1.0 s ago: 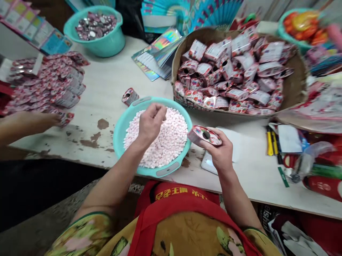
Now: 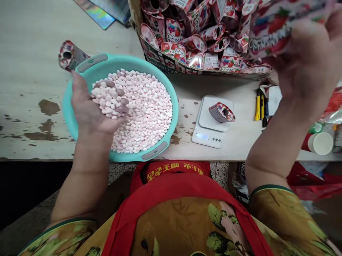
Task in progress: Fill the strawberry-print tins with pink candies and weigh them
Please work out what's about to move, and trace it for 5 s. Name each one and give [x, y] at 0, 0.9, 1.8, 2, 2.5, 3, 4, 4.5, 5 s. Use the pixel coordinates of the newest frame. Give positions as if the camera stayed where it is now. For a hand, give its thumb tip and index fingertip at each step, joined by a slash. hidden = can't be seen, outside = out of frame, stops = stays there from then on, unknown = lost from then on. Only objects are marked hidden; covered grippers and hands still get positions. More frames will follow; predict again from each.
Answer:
strawberry-print tin: [221, 112] [221, 112] [221, 112] [221, 112] [221, 112] [221, 112] [59, 65] [49, 64] [49, 64]
strawberry-print tin: [283, 28] [142, 100] [151, 97] [154, 100] [142, 99] [232, 139] [223, 109] stops
left hand: [78, 67]/[117, 84] [82, 44]/[96, 63] [126, 41]/[122, 54] [124, 37]/[126, 52] outside/[85, 30] [206, 102]/[206, 105] [56, 51]/[52, 59] [146, 103]/[139, 100] unknown
right hand: [294, 22]/[300, 11] [131, 110]/[133, 95] [138, 106]/[142, 92] [138, 108]/[143, 94] [128, 110]/[141, 90] [232, 148]/[235, 131] [213, 38]/[214, 27] unknown

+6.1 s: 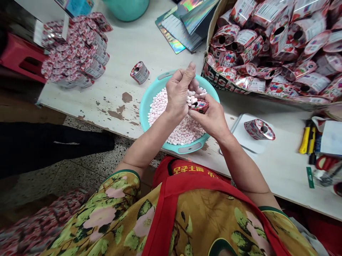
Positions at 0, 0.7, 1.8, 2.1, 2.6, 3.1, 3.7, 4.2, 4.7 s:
strawberry-print tin: [259, 129] [259, 129] [259, 129] [259, 129] [267, 135] [248, 93] [139, 69] [141, 79] [143, 89]
strawberry-print tin: [199, 107] [200, 107] [303, 165] [302, 171] [296, 159] [274, 138] [257, 134] stops
left hand: [189, 50]/[190, 78] [196, 61]/[200, 74] [237, 119]/[236, 117] [262, 128]/[265, 129] [261, 132]/[261, 133] [235, 96]/[234, 99] [145, 74]/[138, 77] [161, 85]/[159, 84] [188, 114]/[185, 114]
right hand: [191, 111]/[193, 101] [188, 109]/[194, 100] [303, 164]/[319, 165] [301, 168]/[313, 170] [297, 157]/[309, 158] [270, 136]/[283, 134] [265, 140]/[282, 134] [290, 151]/[293, 150] [283, 150]/[286, 148]

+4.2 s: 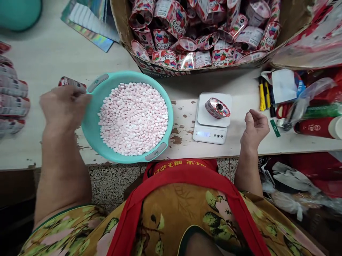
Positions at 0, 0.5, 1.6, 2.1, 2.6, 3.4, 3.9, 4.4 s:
strawberry-print tin: [66, 100] [74, 110] stops
left hand: [94, 97]/[94, 96] [140, 117]/[139, 117] [138, 115]/[136, 113] [131, 105]/[128, 107] [213, 106]/[215, 110] [205, 94]/[210, 94] [191, 94]/[193, 97] [166, 108]/[167, 108]
right hand: [248, 114]/[252, 111] [242, 116]/[246, 112] [254, 120]/[256, 118] [252, 121]/[255, 119] [250, 122]/[252, 120] [249, 127]/[251, 125] [248, 130]/[250, 127] [217, 120]/[232, 106]

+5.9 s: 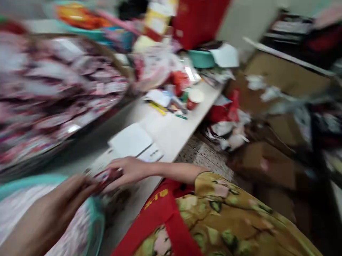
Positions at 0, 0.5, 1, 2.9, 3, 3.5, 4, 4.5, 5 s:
strawberry-print tin: [106, 178] [125, 167] [141, 157] [131, 133] [131, 133] [131, 133] [131, 133] [132, 133] [136, 167]

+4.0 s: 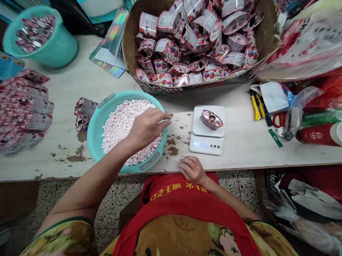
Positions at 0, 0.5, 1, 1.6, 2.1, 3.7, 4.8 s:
strawberry-print tin: [212, 119] [212, 120] [195, 151] [191, 138] [65, 144] [82, 132] [82, 132]
strawberry-print tin: hidden hidden hidden hidden hidden [145, 119] [136, 127]
left hand: [170, 120]/[170, 119] [185, 140]/[186, 137] [181, 130]/[192, 137] [180, 145]/[184, 142] [67, 143]/[63, 149] [106, 112]/[115, 115] unknown
right hand: [181, 168]/[178, 166] [209, 121]/[219, 114] [194, 154]/[195, 141] [185, 147]/[191, 132] [172, 70]/[176, 63] [143, 128]/[149, 107] [125, 137]/[130, 123]

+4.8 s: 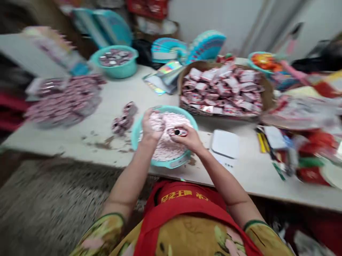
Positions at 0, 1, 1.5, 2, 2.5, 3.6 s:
strawberry-print tin: [177, 132] [169, 130] [172, 129] [173, 129] [181, 130] [174, 134]
right hand: [170, 137]/[172, 129] [163, 135]/[163, 128] [164, 135]/[165, 126] [165, 133]/[167, 127] [174, 134]/[177, 125] [167, 139]/[168, 130]

